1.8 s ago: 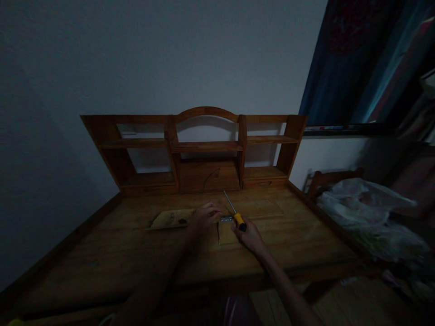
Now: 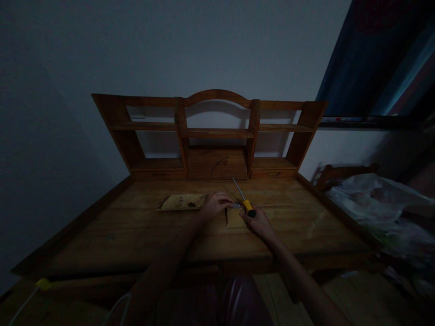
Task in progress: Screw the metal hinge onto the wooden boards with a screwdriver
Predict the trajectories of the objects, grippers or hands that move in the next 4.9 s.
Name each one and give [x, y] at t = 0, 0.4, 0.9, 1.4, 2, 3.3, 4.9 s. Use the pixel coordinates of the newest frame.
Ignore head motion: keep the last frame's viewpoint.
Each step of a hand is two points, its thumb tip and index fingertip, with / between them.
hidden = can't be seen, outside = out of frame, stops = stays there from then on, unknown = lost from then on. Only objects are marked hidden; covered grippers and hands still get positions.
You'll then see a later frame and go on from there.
left hand: [234, 205]/[234, 204] [234, 206]/[233, 206] [234, 204]/[235, 205] [235, 204]/[236, 205] [236, 205]/[237, 204] [226, 191]/[226, 194] [231, 207]/[229, 214]

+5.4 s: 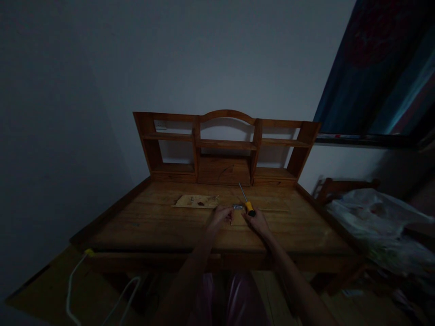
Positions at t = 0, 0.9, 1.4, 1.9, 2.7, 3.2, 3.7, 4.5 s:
yellow and black screwdriver: [248, 206] [249, 206] [254, 202] [259, 189] [243, 189] [243, 190] [244, 191] [240, 192]
right hand: [243, 213]/[247, 214] [246, 211]/[247, 212] [257, 207]/[255, 205] [257, 183]/[265, 175] [242, 184]/[251, 176] [242, 186]/[251, 178] [242, 187]/[251, 178] [239, 184]/[239, 178]

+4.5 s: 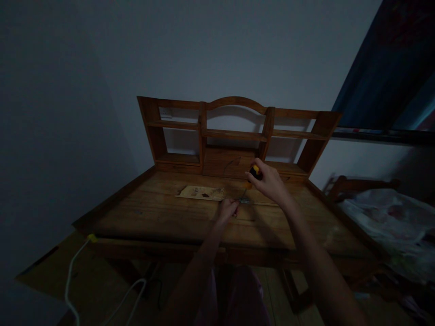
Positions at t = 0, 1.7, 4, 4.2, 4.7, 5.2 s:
yellow and black screwdriver: [250, 183] [251, 174] [247, 177] stops
left hand: [238, 202]/[238, 210] [238, 202]/[239, 206] [247, 216]/[247, 206] stops
right hand: [249, 174]/[249, 169] [251, 162]/[250, 161] [243, 167]/[243, 162] [241, 166]/[247, 162] stops

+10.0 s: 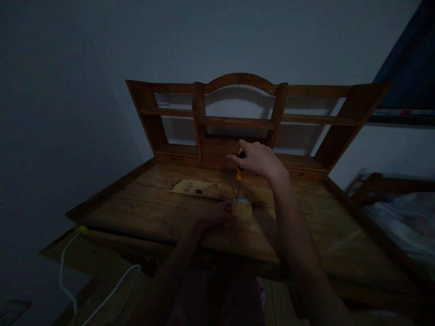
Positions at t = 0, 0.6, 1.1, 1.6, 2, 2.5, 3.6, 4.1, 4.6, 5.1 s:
right hand: [233, 156]/[240, 152] [234, 157]/[239, 153] [234, 158]/[240, 154] [234, 161]/[236, 152] [234, 159]/[239, 153] [235, 157]/[241, 155] [241, 158]/[241, 154] [237, 159]/[239, 152] [235, 161]/[237, 153] [233, 158]/[239, 154]

